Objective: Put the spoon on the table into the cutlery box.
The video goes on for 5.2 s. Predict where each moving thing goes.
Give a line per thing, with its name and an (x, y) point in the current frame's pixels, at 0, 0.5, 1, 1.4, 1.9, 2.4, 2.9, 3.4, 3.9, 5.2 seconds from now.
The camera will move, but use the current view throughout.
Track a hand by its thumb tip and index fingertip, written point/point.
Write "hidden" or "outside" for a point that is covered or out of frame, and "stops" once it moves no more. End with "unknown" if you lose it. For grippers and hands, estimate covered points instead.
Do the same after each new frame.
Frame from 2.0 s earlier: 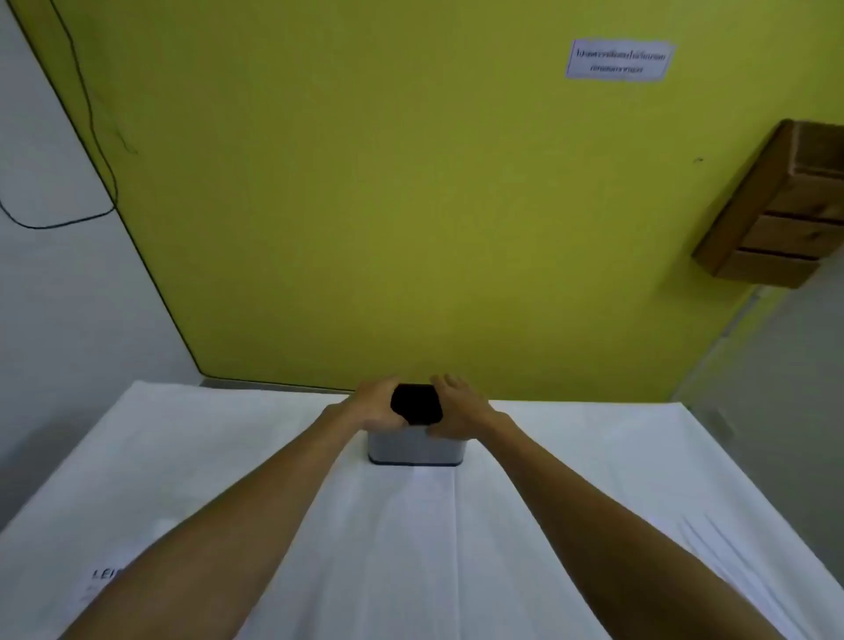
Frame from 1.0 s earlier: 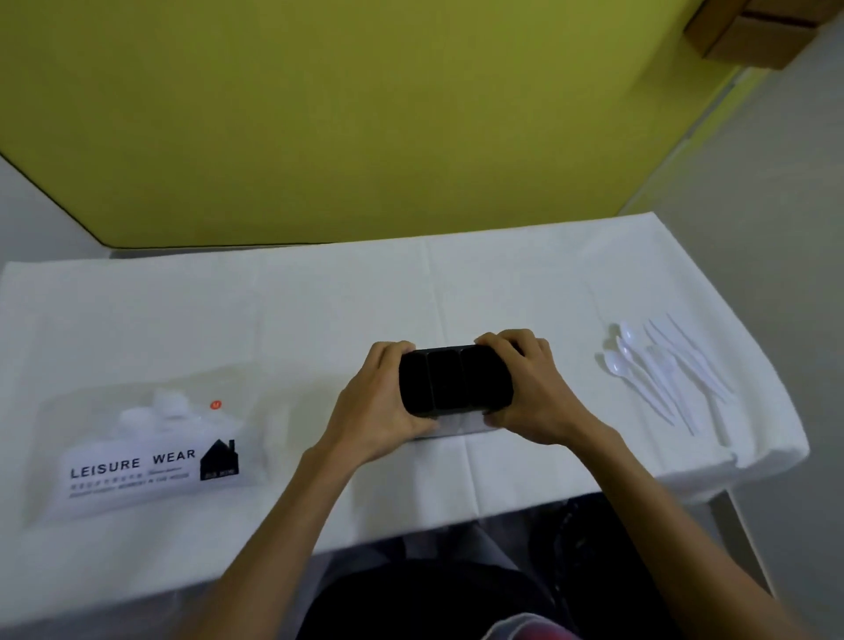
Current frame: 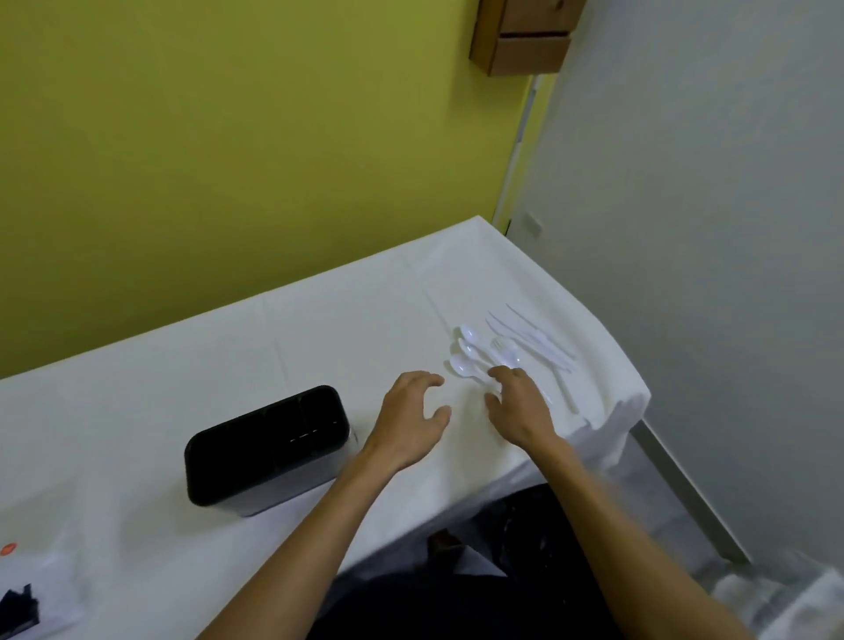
white plastic spoons: (471, 359) (443, 383) (456, 400) (456, 405) (436, 407) (437, 408) (440, 394) (336, 348) (148, 444) (201, 449)
left hand: (447, 408)/(441, 380) (446, 373)/(447, 375) (452, 354)/(453, 374) (444, 362)/(453, 373) (442, 350)/(442, 366) (434, 366)/(439, 363) (440, 343)/(442, 348) (315, 265)/(328, 299) (89, 373)/(124, 409) (464, 390)/(470, 386)
right hand: (488, 395)/(492, 371) (465, 393)/(467, 386) (489, 384)/(489, 392) (489, 367)/(490, 373) (493, 363)/(495, 358) (485, 374)/(491, 364) (460, 390)/(461, 389) (369, 374)/(363, 358) (275, 437)/(267, 400) (532, 393)/(533, 377)

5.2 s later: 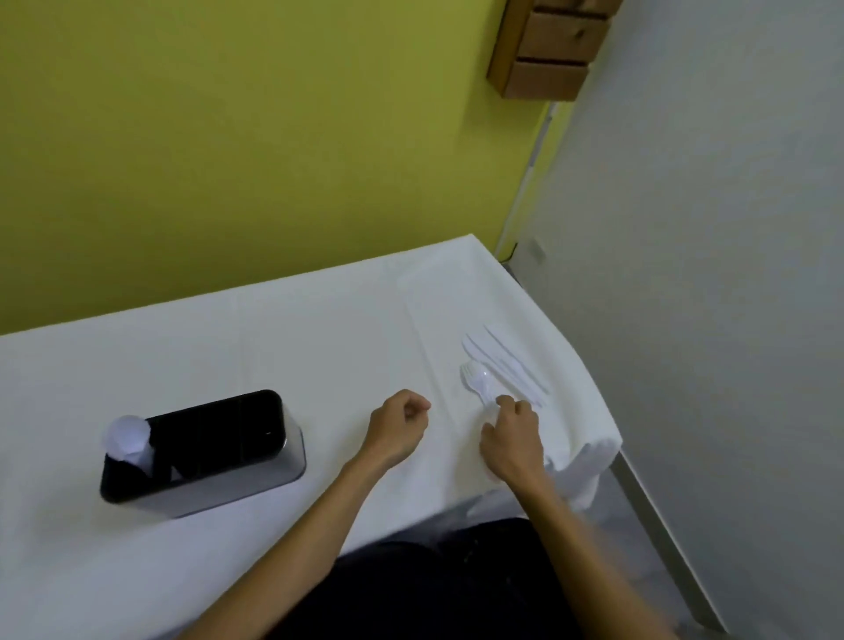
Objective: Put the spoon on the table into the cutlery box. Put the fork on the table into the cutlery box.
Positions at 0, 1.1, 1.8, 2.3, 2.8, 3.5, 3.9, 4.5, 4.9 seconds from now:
white plastic forks: (483, 387) (426, 437) (390, 398) (136, 382) (169, 421) (171, 483) stops
white plastic knives: (505, 366) (505, 366) (505, 366) (505, 366) (505, 366) (505, 366) (505, 366) (477, 384) (439, 402)
left hand: (422, 413)/(429, 409) (430, 375)/(429, 391) (380, 348)/(388, 358) (120, 325)/(146, 326) (182, 398)/(183, 378) (320, 370)/(346, 357) (444, 407)/(460, 401) (482, 396)/(485, 416) (450, 403)/(454, 410)
right hand: (494, 424)/(499, 407) (471, 426)/(475, 429) (402, 396)/(402, 411) (252, 421)/(243, 388) (232, 441)/(239, 396) (360, 410)/(364, 373) (518, 422)/(529, 403) (498, 438)/(500, 446) (495, 398)/(502, 395)

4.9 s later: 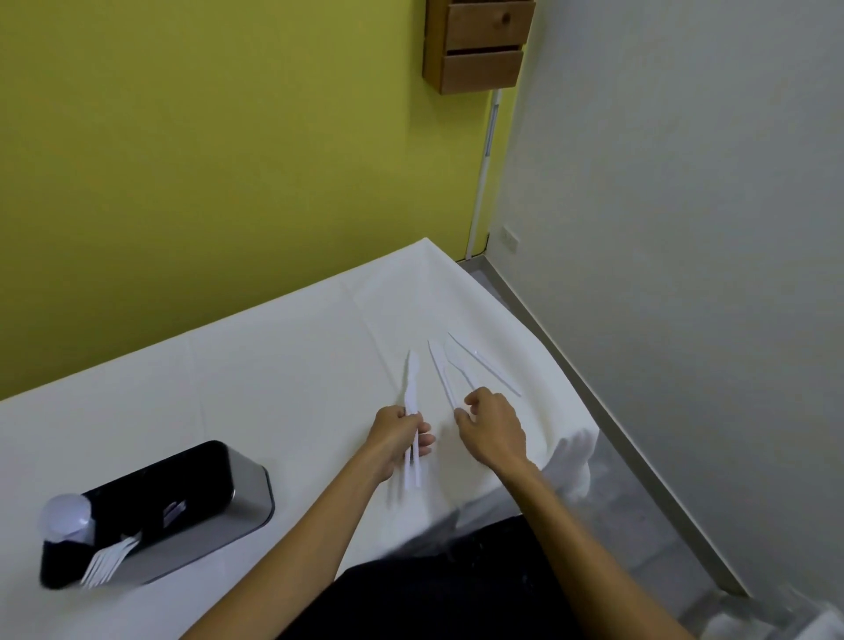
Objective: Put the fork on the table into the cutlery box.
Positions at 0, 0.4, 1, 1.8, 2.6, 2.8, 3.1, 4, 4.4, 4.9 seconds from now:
white plastic knives: (411, 416) (395, 416) (402, 397) (394, 389) (365, 338) (368, 323) (372, 326) (395, 343) (390, 346) (301, 336)
left hand: (416, 418)/(422, 424) (410, 398)/(408, 416) (405, 402)/(415, 409) (401, 392)/(407, 395) (368, 327)/(386, 346) (377, 313)/(394, 334) (379, 329)/(396, 343) (406, 356)/(383, 369) (401, 357)/(365, 372) (290, 285)/(285, 315)
right hand: (459, 407)/(468, 402) (446, 432)/(459, 445) (475, 418)/(482, 429) (487, 395)/(494, 405) (446, 380)/(439, 391) (456, 370)/(435, 388) (461, 347)/(429, 365) (392, 289)/(388, 297) (396, 287)/(366, 322) (427, 291)/(403, 304)

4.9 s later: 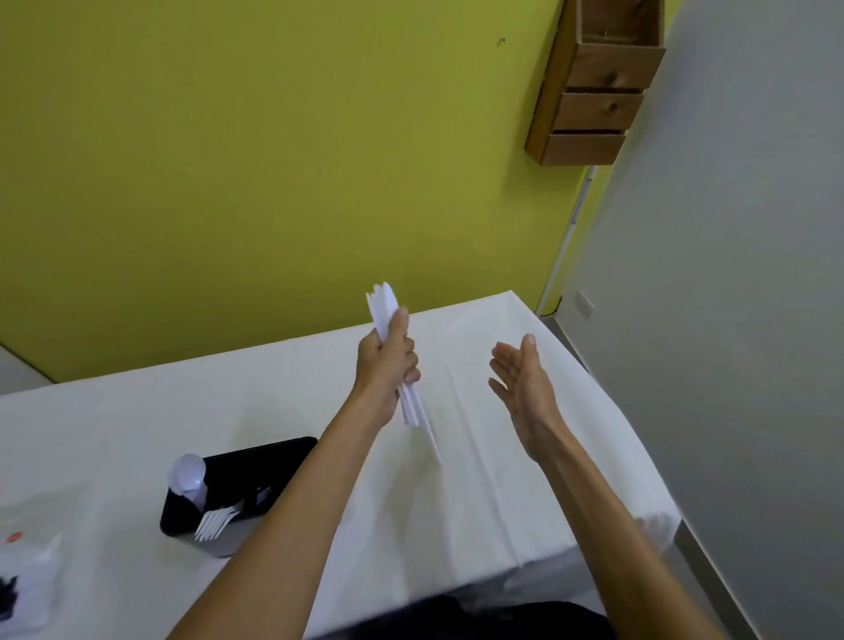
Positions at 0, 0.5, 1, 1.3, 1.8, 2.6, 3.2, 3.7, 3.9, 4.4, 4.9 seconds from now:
white plastic knives: (398, 359) (407, 360) (399, 351) (417, 375) (419, 370) (430, 368) (418, 371) (214, 413) (212, 432) (241, 437) hidden
left hand: (408, 312)/(400, 337) (392, 334)/(414, 339) (405, 328)/(421, 341) (425, 357)/(443, 374) (429, 377)/(429, 394) (434, 371)/(436, 381) (430, 374)/(406, 398) (223, 370)/(220, 420) (214, 392)/(238, 426) (255, 407)/(234, 404) (262, 397)/(272, 402)
right hand: (526, 338)/(495, 347) (504, 356)/(470, 359) (494, 342)/(478, 339) (463, 289)/(453, 285) (457, 326)/(454, 315) (454, 336)/(442, 334) (426, 320)/(409, 330) (338, 388)/(334, 387) (299, 449)/(289, 429) (301, 465)/(291, 429) (302, 467)/(284, 429)

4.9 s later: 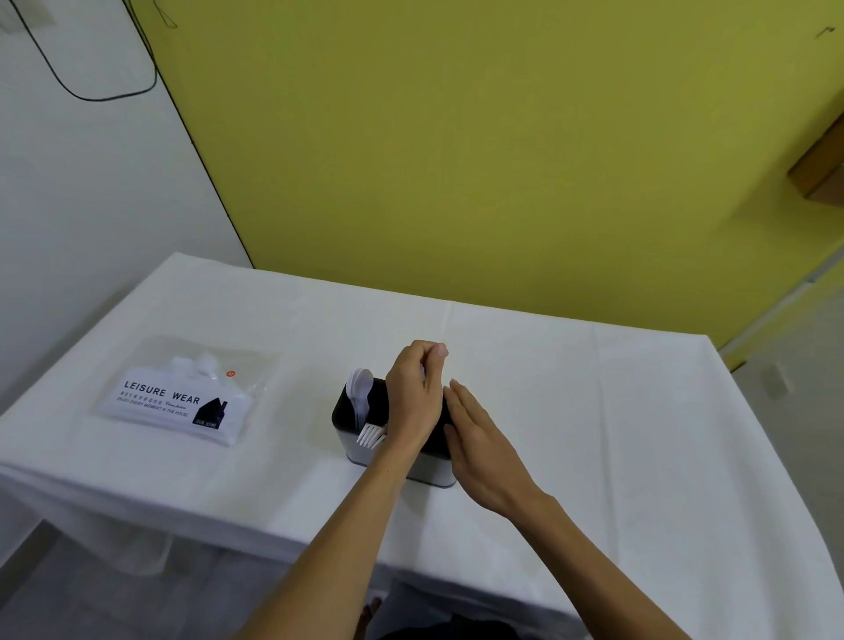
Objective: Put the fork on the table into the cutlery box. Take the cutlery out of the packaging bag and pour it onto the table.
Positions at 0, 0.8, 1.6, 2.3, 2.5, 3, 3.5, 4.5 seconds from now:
clear printed bag of cutlery: (185, 392) (185, 392) (185, 392) (182, 390) (171, 385) (301, 275) (524, 271) (576, 442)
left hand: (440, 348)/(445, 356) (433, 346)/(439, 346) (251, 322)/(269, 329) (156, 400)/(173, 413) (164, 373)/(176, 387) (259, 280)/(287, 279) (494, 280)/(517, 275) (539, 417)/(510, 384)
right hand: (452, 424)/(445, 384) (453, 422)/(450, 382) (348, 324)/(352, 301) (205, 380)/(232, 390) (190, 393)/(198, 391) (362, 273)/(342, 297) (527, 333)/(523, 312) (694, 512)/(698, 524)

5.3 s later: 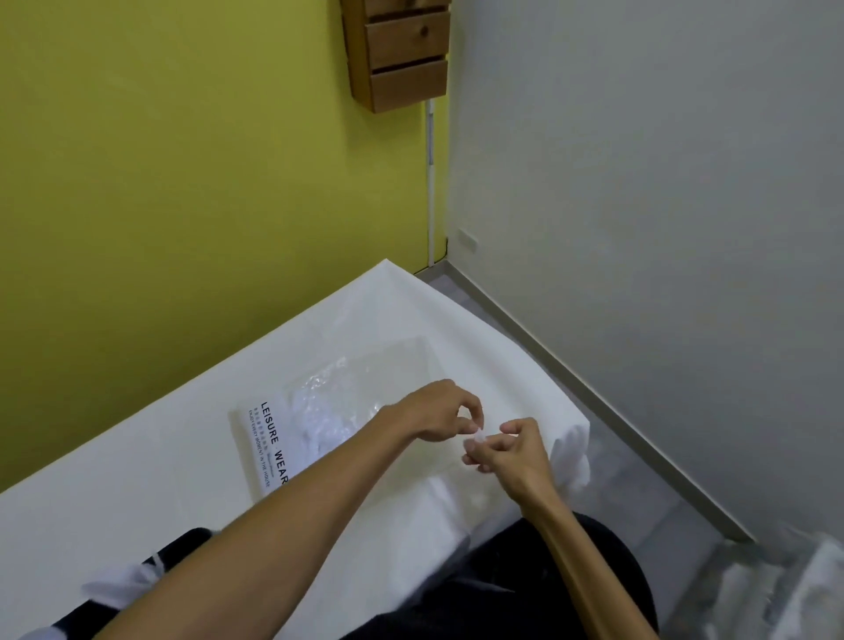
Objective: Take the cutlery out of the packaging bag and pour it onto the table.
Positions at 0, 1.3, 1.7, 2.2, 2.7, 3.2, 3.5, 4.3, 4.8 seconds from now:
clear printed bag of cutlery: (346, 420) (358, 438) (351, 422) (351, 421) (356, 419) (349, 443) (344, 442) (342, 431) (336, 423)
left hand: (478, 424)/(479, 424) (391, 302)/(396, 297) (442, 359)/(416, 384) (417, 367)/(399, 379) (404, 368)/(396, 390) (276, 437)/(258, 442) (292, 413)/(281, 441) (317, 415)/(309, 408) (303, 390)/(304, 394)
right hand: (467, 440)/(498, 431) (471, 447)/(496, 432) (465, 449)/(472, 440) (457, 398)/(463, 411) (425, 389)/(422, 392) (379, 448)/(389, 464) (351, 442)/(368, 467) (339, 413)/(335, 424) (332, 392)/(320, 413)

